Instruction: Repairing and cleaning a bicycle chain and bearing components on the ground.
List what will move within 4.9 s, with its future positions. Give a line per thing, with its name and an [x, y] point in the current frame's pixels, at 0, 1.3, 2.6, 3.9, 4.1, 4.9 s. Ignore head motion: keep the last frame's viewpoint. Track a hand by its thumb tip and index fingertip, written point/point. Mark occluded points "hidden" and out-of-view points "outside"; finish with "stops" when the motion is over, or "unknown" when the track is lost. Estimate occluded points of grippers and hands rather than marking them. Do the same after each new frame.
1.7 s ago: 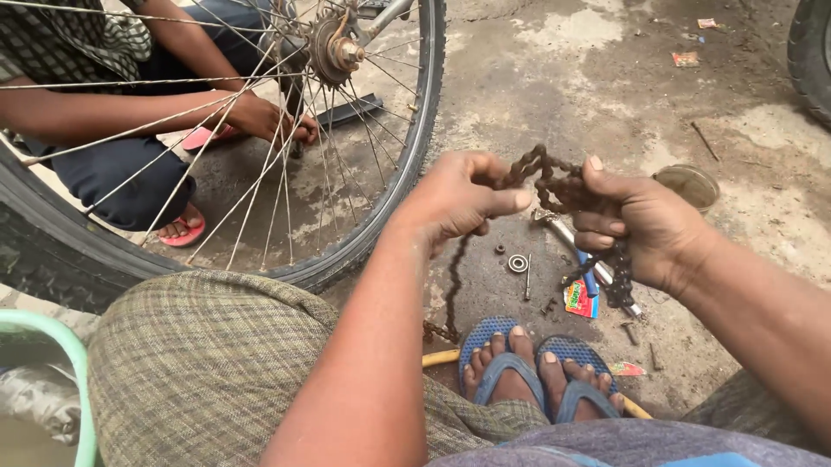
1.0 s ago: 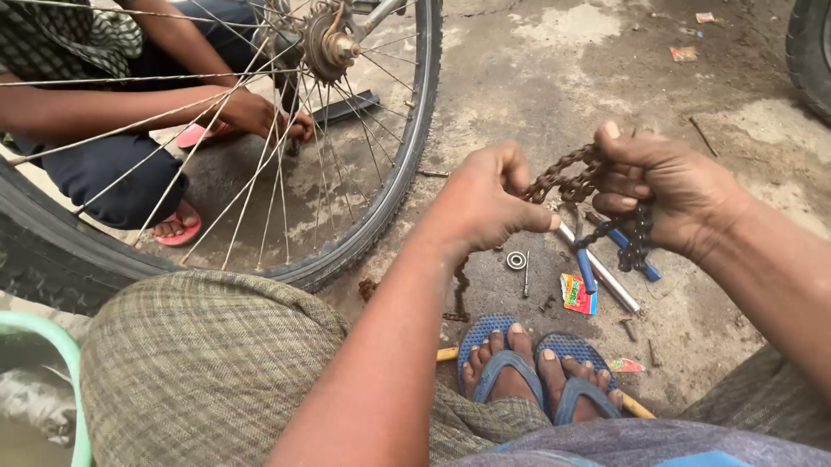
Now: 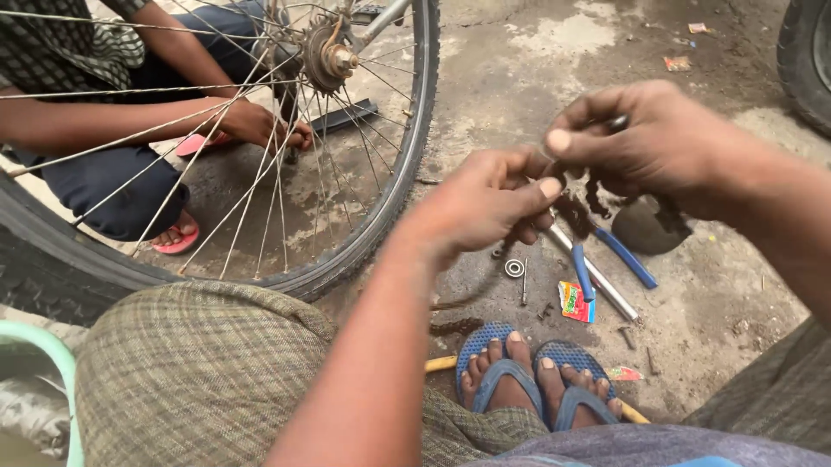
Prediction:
rusty bicycle chain with a silver end section: [571, 208] [563, 194] [599, 237] [567, 227] [572, 214] [557, 217]
left hand: [555, 196]/[550, 188] [542, 160]/[543, 135] [599, 203]/[600, 241] [558, 231]/[560, 225] [558, 238]/[528, 266] [543, 228]/[538, 227]
right hand: [564, 137]/[560, 144] [518, 126]/[498, 126] [605, 218]/[634, 243] [590, 227]/[593, 266] [623, 201]/[596, 221] [619, 208]/[608, 223]

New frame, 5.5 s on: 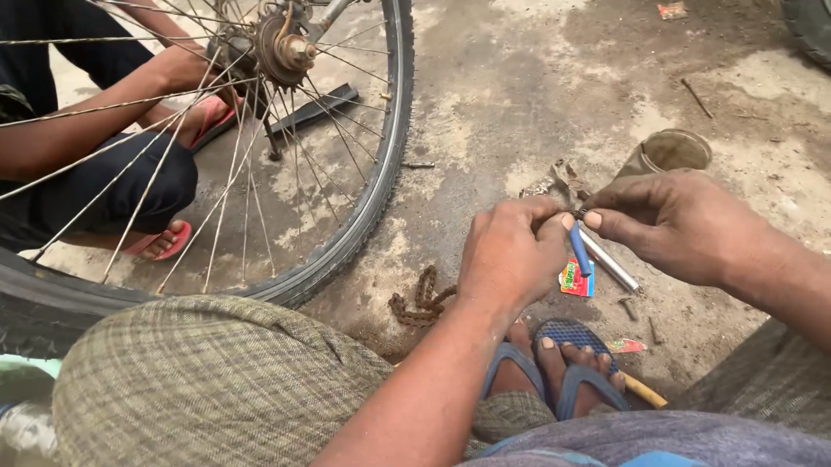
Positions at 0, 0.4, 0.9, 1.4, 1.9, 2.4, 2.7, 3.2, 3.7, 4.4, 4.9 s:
rusty bicycle chain with a silver end section: [423, 301] [418, 304] [410, 289] [411, 290] [413, 285] [503, 239] [462, 200] [453, 207] [454, 212] [452, 210] [456, 216]
small hammer with a steel handle: [592, 246] [592, 246] [592, 246] [592, 246] [592, 246] [592, 246] [592, 246] [503, 170] [455, 109] [455, 148] [460, 143]
left hand: [567, 219]/[563, 215] [557, 223]/[557, 223] [554, 252]/[557, 245] [549, 282]/[561, 263] [553, 267]/[560, 260] [497, 244]/[510, 255] [463, 220]/[456, 229] [444, 232]/[440, 228] [446, 226]/[437, 227] [443, 223]/[435, 225] [446, 232]/[432, 230]
right hand: [584, 223]/[591, 215] [579, 222]/[588, 215] [573, 247]/[573, 232] [569, 266]/[558, 251] [571, 256]/[563, 247] [525, 212]/[501, 208] [486, 187]/[471, 190] [541, 220]/[546, 195] [498, 176]/[515, 188] [483, 196]/[501, 219] [492, 187]/[510, 210]

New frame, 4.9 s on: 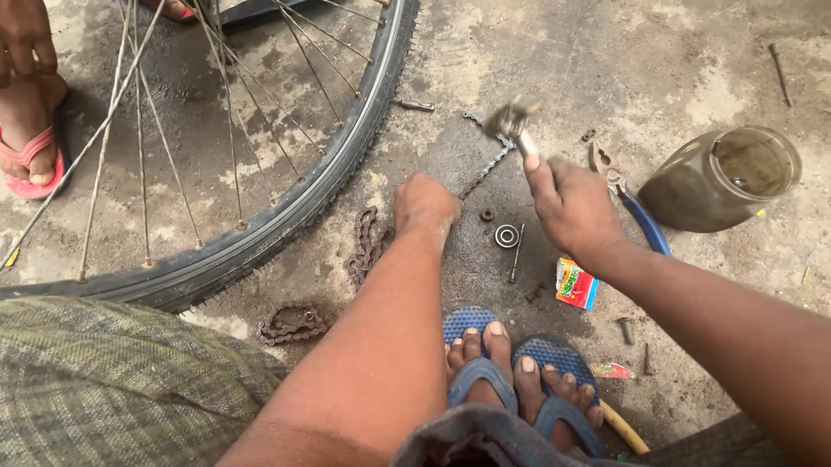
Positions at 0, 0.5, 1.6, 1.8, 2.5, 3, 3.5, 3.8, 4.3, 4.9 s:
rusty bicycle chain with a silver end section: [469, 189] [469, 188] [465, 186] [467, 187] [467, 187] [468, 191] [471, 190] [470, 189] [471, 187] [495, 166]
small hammer with a steel handle: [528, 150] [523, 123] [561, 193] [561, 193] [561, 193] [559, 177] [574, 60] [553, 193] [575, 211] [578, 220]
small dark metal nut: [487, 215] [487, 215] [479, 212] [481, 175] [488, 180] stops
left hand: [453, 208]/[435, 200] [448, 208]/[436, 198] [445, 202]/[435, 206] [447, 202]/[438, 204] [450, 202]/[433, 197] [452, 204]/[441, 205] [453, 206]/[442, 209] [453, 207]/[443, 210] [455, 206]/[445, 207] [494, 193]/[499, 182]
right hand: [527, 168]/[541, 200] [525, 143]/[535, 171] [481, 215]/[489, 204] [483, 186]/[493, 174] [496, 180]/[511, 153] [565, 179]/[578, 196] [560, 125]/[553, 149] [555, 190]/[560, 233] [565, 230]/[596, 227] [563, 234]/[590, 225]

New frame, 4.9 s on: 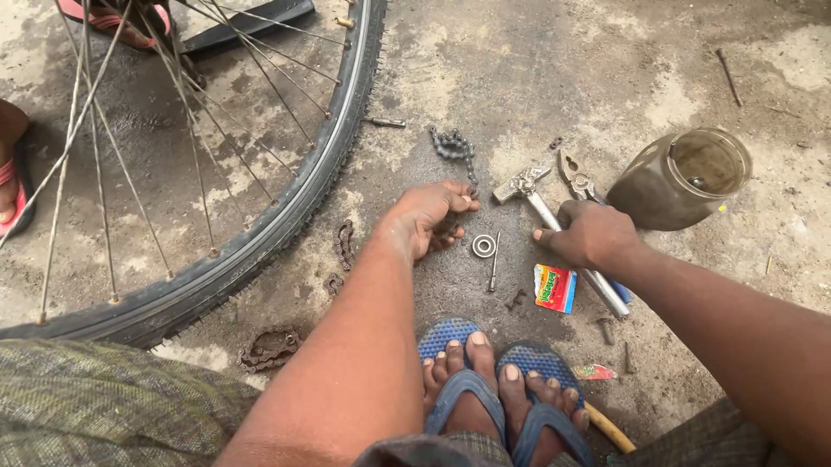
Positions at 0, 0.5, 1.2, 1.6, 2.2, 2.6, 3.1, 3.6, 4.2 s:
rusty bicycle chain with a silver end section: [467, 175] [466, 171] [462, 177] [468, 181] [470, 187] [470, 188] [470, 187] [463, 192] [461, 195]
left hand: [467, 201]/[472, 190] [472, 200]/[476, 199] [468, 197]/[471, 198] [465, 207]/[470, 206] [462, 202]/[465, 203] [453, 206]/[459, 202] [456, 204]/[459, 198] [447, 204]/[450, 203] [448, 202]/[452, 200]

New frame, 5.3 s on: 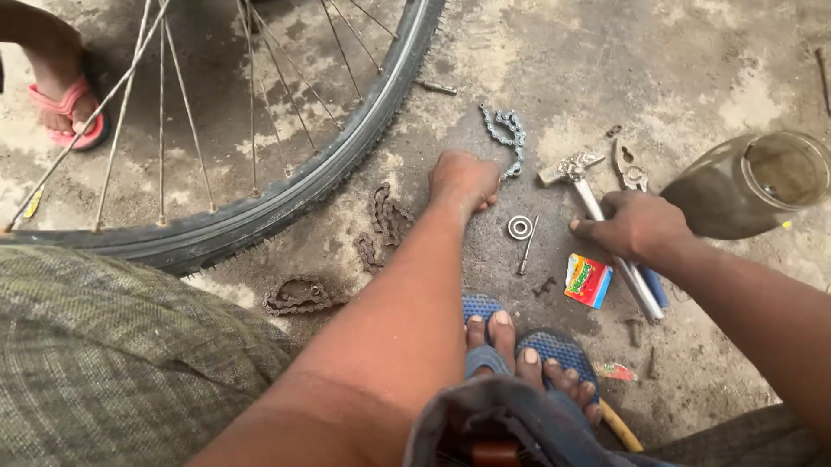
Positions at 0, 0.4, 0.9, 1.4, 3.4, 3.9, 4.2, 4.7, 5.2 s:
rusty bicycle chain with a silver end section: [506, 175] [506, 175] [442, 233] [442, 233] [442, 233] [442, 233] [442, 233] [442, 233] [541, 162]
left hand: [492, 173]/[491, 181] [493, 177]/[493, 182] [516, 184]/[498, 170] [738, 43]/[686, 29] [610, 389]/[577, 328] [621, 393]/[596, 336] [624, 380]/[598, 321] [574, 192]/[537, 185] [518, 182]/[501, 169]
right hand: [576, 228]/[607, 223] [576, 228]/[613, 227] [590, 236]/[623, 224] [602, 181]/[553, 222] [608, 305]/[636, 260] unknown

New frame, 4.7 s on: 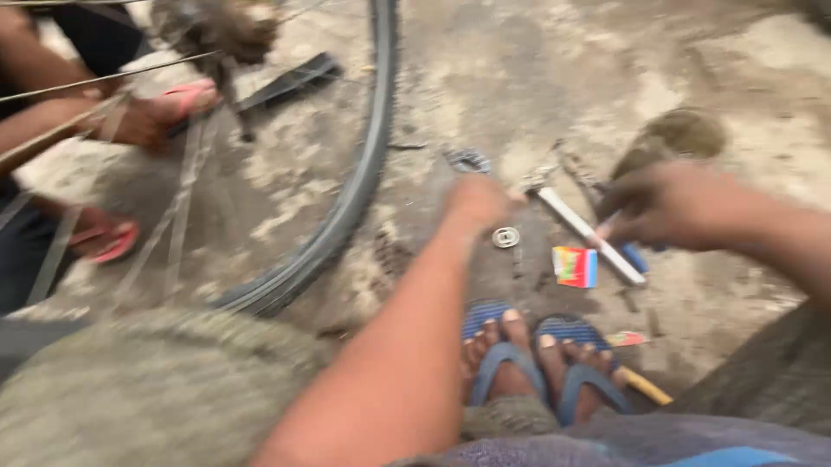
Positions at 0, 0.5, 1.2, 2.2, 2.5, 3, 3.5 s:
rusty bicycle chain with a silver end section: [467, 166] [477, 193] [476, 189] [473, 194] [473, 196] [474, 197] [447, 202]
left hand: [523, 200]/[493, 202] [477, 203]/[461, 196] [473, 202]/[466, 200] [469, 207]/[465, 207] [469, 211]/[464, 210] [472, 208]/[465, 209] [456, 24]/[456, 45]
right hand: [594, 241]/[605, 215] [562, 245]/[571, 226] [557, 250]/[565, 232] [554, 253]/[564, 236] [555, 257]/[563, 239] [553, 257]/[564, 239] [459, 230]/[477, 176]

